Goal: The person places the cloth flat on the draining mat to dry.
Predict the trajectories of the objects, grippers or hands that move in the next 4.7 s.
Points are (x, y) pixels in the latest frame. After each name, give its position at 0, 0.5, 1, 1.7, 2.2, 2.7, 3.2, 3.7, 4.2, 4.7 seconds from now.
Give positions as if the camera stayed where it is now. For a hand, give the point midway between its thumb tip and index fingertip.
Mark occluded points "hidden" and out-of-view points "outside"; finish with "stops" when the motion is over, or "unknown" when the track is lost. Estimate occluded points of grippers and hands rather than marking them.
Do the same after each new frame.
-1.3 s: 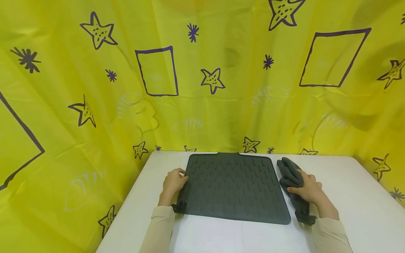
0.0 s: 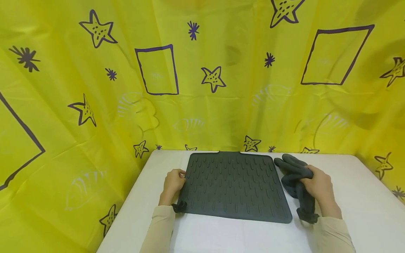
dark gray cloth: (296, 180) (296, 171) (285, 165) (252, 170) (239, 176) (237, 181) stops
left hand: (187, 176) (188, 176) (188, 176) (187, 177) (187, 176) (187, 176) (187, 176) (188, 172) (209, 177) (228, 193)
right hand: (307, 174) (307, 164) (295, 159) (262, 162) (248, 168) (246, 170) (247, 180) (249, 180) (256, 191) (252, 200)

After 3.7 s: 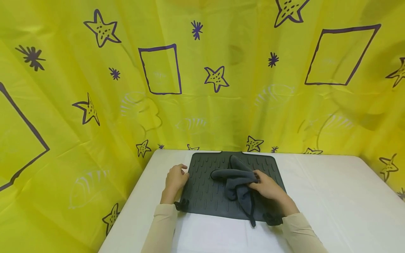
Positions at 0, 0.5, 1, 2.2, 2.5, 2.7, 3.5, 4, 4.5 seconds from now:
left hand: (190, 171) (211, 177) (230, 193) (211, 172) (212, 179) (209, 188) (207, 175) (204, 182) (206, 187)
right hand: (252, 180) (258, 191) (255, 201) (277, 183) (278, 185) (278, 187) (282, 196) (281, 200) (278, 198)

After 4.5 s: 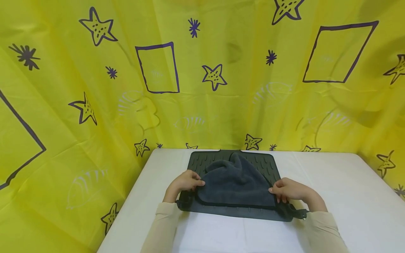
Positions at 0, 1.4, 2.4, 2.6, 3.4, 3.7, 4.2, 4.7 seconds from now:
left hand: (205, 186) (205, 187) (208, 173) (208, 174) (209, 170) (209, 168) (206, 165) (211, 171)
right hand: (276, 196) (274, 194) (268, 178) (265, 173) (259, 169) (262, 166) (261, 169) (259, 167)

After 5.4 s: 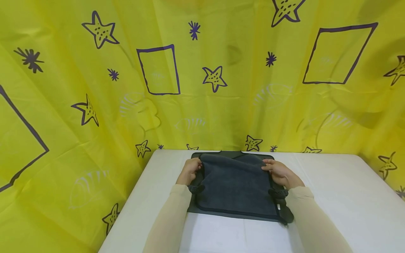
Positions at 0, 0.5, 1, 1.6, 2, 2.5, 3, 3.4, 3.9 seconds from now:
left hand: (204, 164) (206, 159) (207, 156) (206, 159) (206, 162) (205, 172) (204, 174) (205, 178) unknown
right hand: (264, 165) (262, 164) (265, 160) (268, 167) (268, 171) (272, 185) stops

